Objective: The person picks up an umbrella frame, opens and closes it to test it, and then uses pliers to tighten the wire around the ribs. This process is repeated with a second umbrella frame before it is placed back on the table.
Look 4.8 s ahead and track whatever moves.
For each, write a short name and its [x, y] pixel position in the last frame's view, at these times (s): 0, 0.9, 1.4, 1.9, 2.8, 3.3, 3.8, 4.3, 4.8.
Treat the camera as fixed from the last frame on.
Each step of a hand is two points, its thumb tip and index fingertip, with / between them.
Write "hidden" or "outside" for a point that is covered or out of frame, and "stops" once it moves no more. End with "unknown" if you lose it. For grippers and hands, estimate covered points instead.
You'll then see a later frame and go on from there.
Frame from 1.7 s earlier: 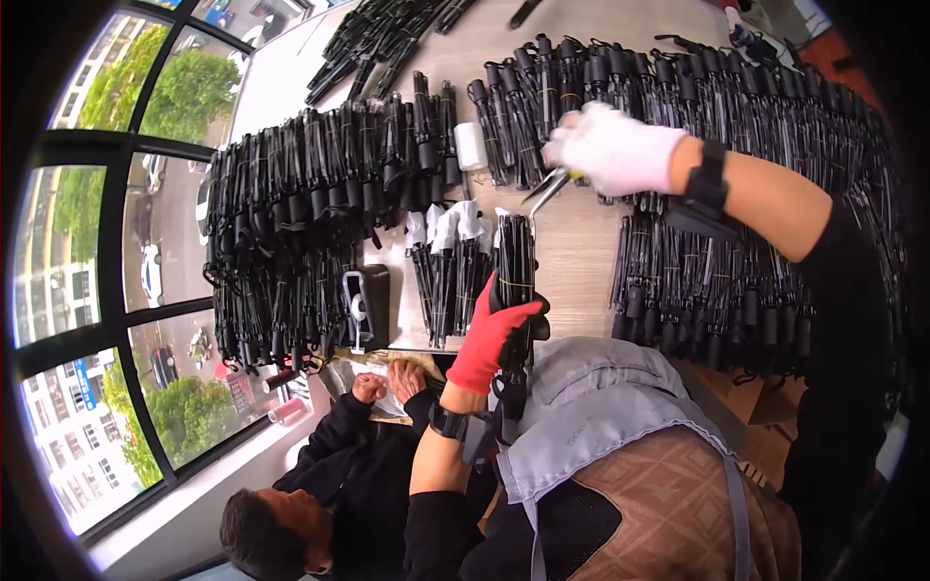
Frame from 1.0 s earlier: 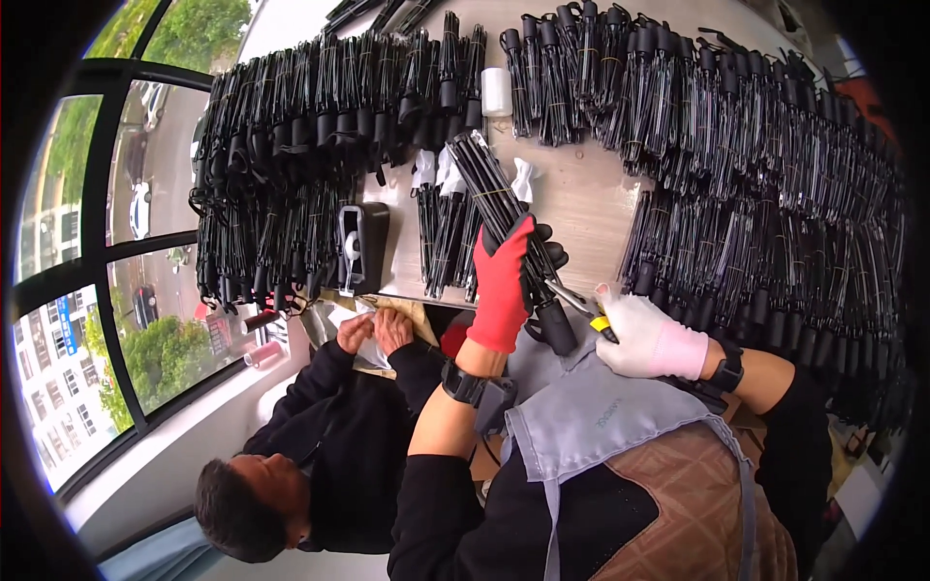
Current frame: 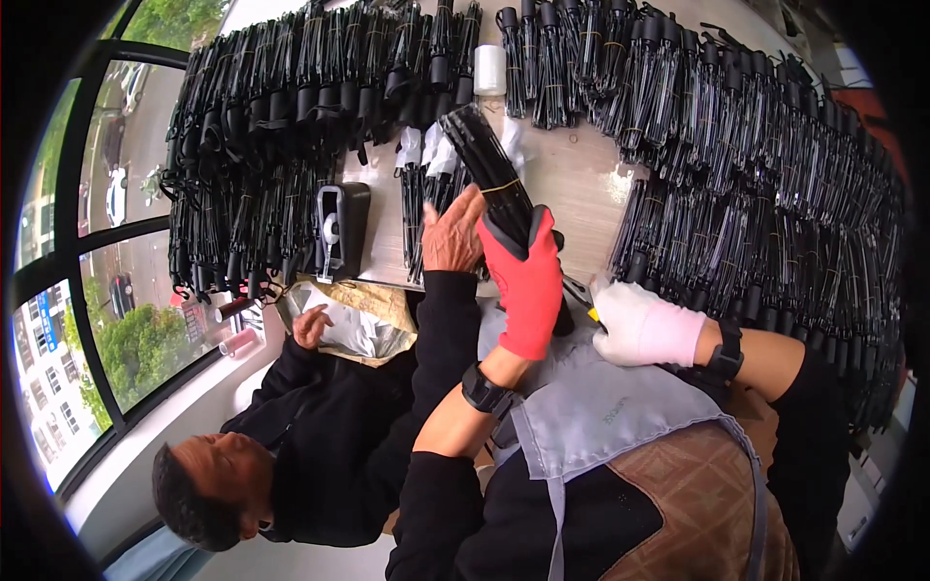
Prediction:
black folding umbrella frame: [509, 218] [266, 213] hidden hidden hidden hidden hidden hidden hidden
black folding umbrella frame: hidden hidden hidden [652, 88] [646, 140] [579, 127] [572, 160] [528, 188] [577, 185]
yellow-handled pliers: [589, 306] [580, 228] stops
left hand: [540, 217]/[524, 216] [285, 228]/[279, 211] [396, 170]/[377, 148] [641, 171]/[636, 149] [568, 40]/[593, 47] [583, 106]/[572, 88] [600, 161]/[562, 109] [542, 204]/[533, 152] [605, 191]/[617, 164]
right hand: [604, 329]/[607, 301] [620, 208]/[625, 206] [658, 61]/[685, 58] [660, 56]/[660, 31] [682, 217]/[688, 196] [680, 142]/[677, 108] [600, 118]/[608, 82] [615, 213]/[623, 214] [737, 242]/[703, 225]

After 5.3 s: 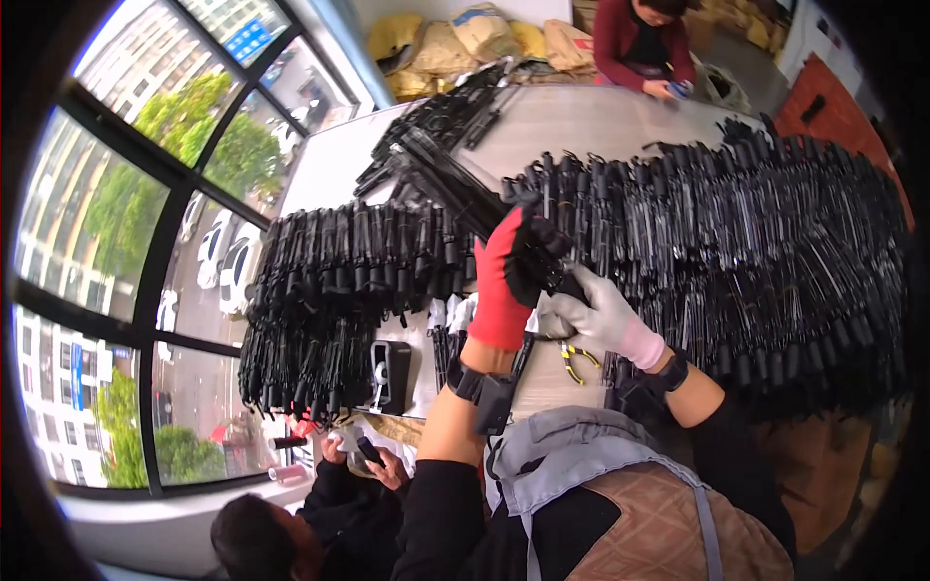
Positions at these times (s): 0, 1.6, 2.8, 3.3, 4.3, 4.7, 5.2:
black folding umbrella frame: [491, 221] [439, 235] [333, 87] [443, 211] [499, 295] [520, 315] [488, 358]
left hand: [503, 208]/[527, 194] [275, 199]/[318, 145] [477, 203]/[485, 192] [289, 208]/[346, 156] [528, 295]/[526, 278] [543, 329]/[530, 297] [501, 341]/[506, 322]
right hand: [556, 305]/[548, 299] [627, 347]/[619, 355] [505, 259]/[492, 257] [644, 351]/[625, 359] [564, 241]/[544, 213] [545, 302]/[537, 275] [572, 368]/[584, 346]

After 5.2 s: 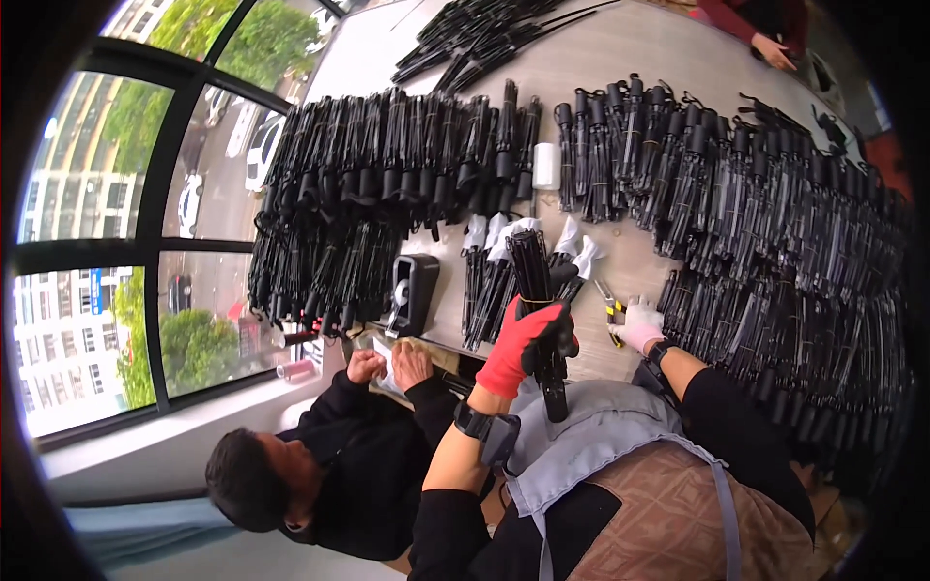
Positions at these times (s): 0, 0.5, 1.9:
black folding umbrella frame: [541, 322] [536, 367] [568, 375]
yellow-handled pliers: [613, 309] [627, 307] [644, 291]
left hand: [563, 309]/[571, 279] [558, 342]/[576, 339] [604, 367]/[595, 359]
right hand: [615, 323]/[633, 302] [622, 324]/[631, 310] [668, 292]/[661, 279]

